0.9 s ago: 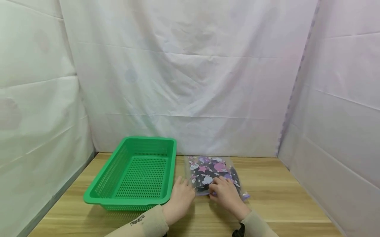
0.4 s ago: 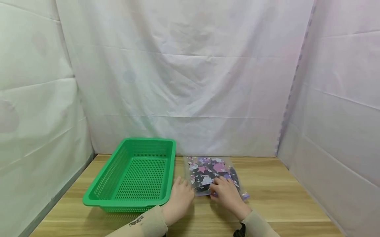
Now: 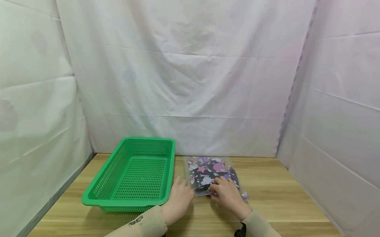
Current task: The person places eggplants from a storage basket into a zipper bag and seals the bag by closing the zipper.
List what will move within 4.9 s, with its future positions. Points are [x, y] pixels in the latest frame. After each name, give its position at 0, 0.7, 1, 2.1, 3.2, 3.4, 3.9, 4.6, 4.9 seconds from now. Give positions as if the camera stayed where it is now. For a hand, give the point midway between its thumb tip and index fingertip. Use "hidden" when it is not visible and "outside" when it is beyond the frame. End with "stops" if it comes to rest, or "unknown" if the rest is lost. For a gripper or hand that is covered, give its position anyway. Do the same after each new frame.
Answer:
right hand: [212, 197] [216, 197] [216, 197] [217, 197] [221, 199] [223, 200] [225, 201] [230, 201] [232, 201]

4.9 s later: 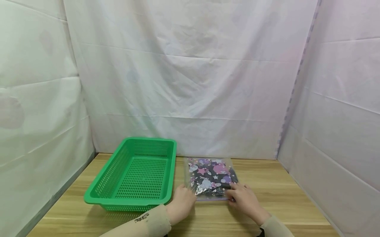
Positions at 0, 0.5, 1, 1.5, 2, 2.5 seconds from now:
right hand: [231, 203] [235, 204] [240, 203] [246, 203] stops

